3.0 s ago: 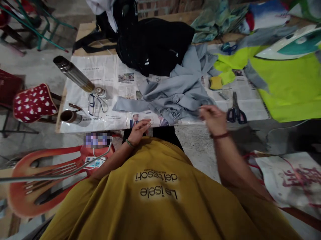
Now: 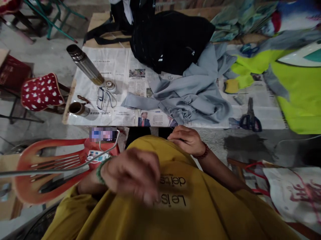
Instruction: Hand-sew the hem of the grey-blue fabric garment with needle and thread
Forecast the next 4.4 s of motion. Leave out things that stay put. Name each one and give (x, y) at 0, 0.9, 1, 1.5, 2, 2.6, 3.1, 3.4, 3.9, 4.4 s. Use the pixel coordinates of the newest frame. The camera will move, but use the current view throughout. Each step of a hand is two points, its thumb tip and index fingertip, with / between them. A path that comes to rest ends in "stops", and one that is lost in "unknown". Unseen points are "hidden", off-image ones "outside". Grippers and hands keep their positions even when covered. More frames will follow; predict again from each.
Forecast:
sewing needle with thread: (169, 138) (165, 140) (165, 140) (160, 135) (159, 134) (159, 136) (159, 135) (157, 134) (158, 133) (160, 133)
right hand: (170, 139)/(166, 140) (167, 140)/(165, 142) (167, 140)/(164, 142) (162, 136)/(159, 138) (160, 134)/(159, 136) (161, 135)/(160, 137) (159, 136)/(159, 138) (159, 136)/(159, 138) (163, 133)/(162, 136) (173, 129)/(171, 131)

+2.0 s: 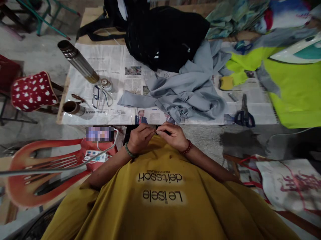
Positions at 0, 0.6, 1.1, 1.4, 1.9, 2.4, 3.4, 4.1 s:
sewing needle with thread: (155, 131) (156, 133) (156, 133) (154, 132) (155, 131) (157, 130) (178, 129) (190, 127)
left hand: (154, 131)/(155, 133) (158, 134)/(152, 135) (158, 133)/(151, 135) (155, 130)/(147, 131) (151, 131)/(144, 131) (146, 135)/(140, 133) (124, 144)/(120, 143) (141, 135)/(141, 134)
right hand: (157, 131)/(156, 133) (158, 132)/(157, 135) (156, 133)/(156, 136) (156, 133)/(156, 136) (160, 131)/(159, 133) (170, 126)/(168, 129) (247, 110)/(246, 110) unknown

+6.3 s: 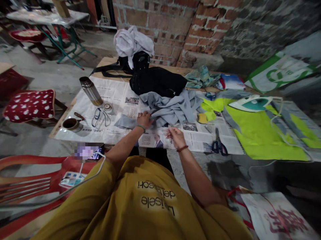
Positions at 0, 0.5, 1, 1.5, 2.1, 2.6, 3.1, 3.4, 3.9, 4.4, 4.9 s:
grey-blue fabric garment: (170, 109) (170, 110) (171, 118) (172, 122) (172, 123) (171, 122) (172, 120) (172, 120) (171, 120) (168, 120) (166, 119)
left hand: (150, 120)/(150, 117) (173, 126)/(166, 130) (144, 126)/(146, 126) (144, 142)/(148, 144) (142, 136)/(144, 134) (140, 126)/(142, 127) (144, 121)/(146, 122) (136, 122)/(138, 122) (131, 127)/(132, 127) (129, 129)/(130, 129) (124, 119)/(126, 119)
right hand: (169, 126)/(169, 130) (189, 127)/(186, 129) (194, 131)/(192, 133) (189, 139)/(190, 140) (190, 140)/(190, 141) (190, 140)/(190, 141) (190, 140)/(190, 141) (196, 136)/(195, 138) (174, 136)/(170, 132) (164, 132)/(162, 133) (184, 124)/(183, 125)

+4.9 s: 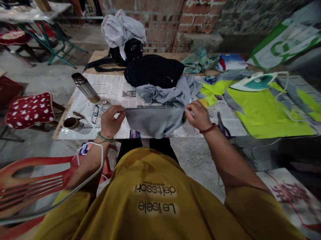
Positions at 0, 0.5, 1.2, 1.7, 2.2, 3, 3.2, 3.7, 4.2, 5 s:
grey-blue fabric garment: (166, 108) (167, 106) (167, 109) (169, 109) (170, 109) (167, 107) (168, 106) (171, 107) stops
sewing needle with thread: hidden hidden hidden hidden hidden hidden hidden hidden (172, 128) (164, 131)
left hand: (123, 112)/(124, 112) (124, 105)/(125, 99) (126, 113)/(129, 111) (126, 123)/(129, 119) (127, 124)/(130, 121) (161, 127)/(162, 123) (160, 126)/(160, 126) stops
right hand: (185, 111)/(184, 112) (188, 106)/(188, 108) (174, 116)/(175, 117) (167, 125)/(165, 125) (165, 125)/(164, 126) (166, 125)/(164, 126) (166, 125)/(165, 126) (166, 125)/(164, 125) (174, 123)/(175, 119) (163, 133)/(162, 134)

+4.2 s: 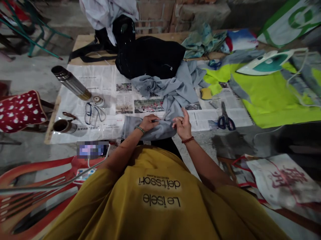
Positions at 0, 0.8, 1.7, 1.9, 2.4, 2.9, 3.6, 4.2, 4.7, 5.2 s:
sewing needle with thread: (174, 123) (165, 127) (164, 130) (162, 127) (162, 125) (162, 124) stops
right hand: (176, 118)/(176, 112) (164, 129)/(163, 130) (163, 129)/(163, 132) (161, 127)/(160, 130) (162, 126)/(161, 129) (162, 126)/(161, 128) (161, 126)/(161, 129) stops

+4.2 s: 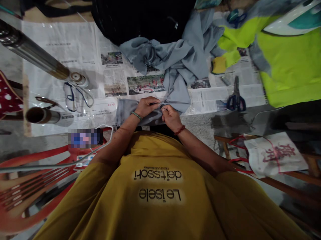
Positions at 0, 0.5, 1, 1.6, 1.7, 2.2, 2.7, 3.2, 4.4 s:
sewing needle with thread: (161, 107) (161, 106) (161, 105) (161, 104) (161, 104) (160, 107) (158, 105) (161, 101) (161, 98)
right hand: (160, 107)/(160, 111) (160, 108)/(161, 111) (160, 107)/(161, 112) (160, 104)/(161, 108) (159, 105)/(161, 108) (158, 108)/(159, 112) (157, 106)/(158, 109) (158, 105)/(159, 110) (160, 98)/(161, 99)

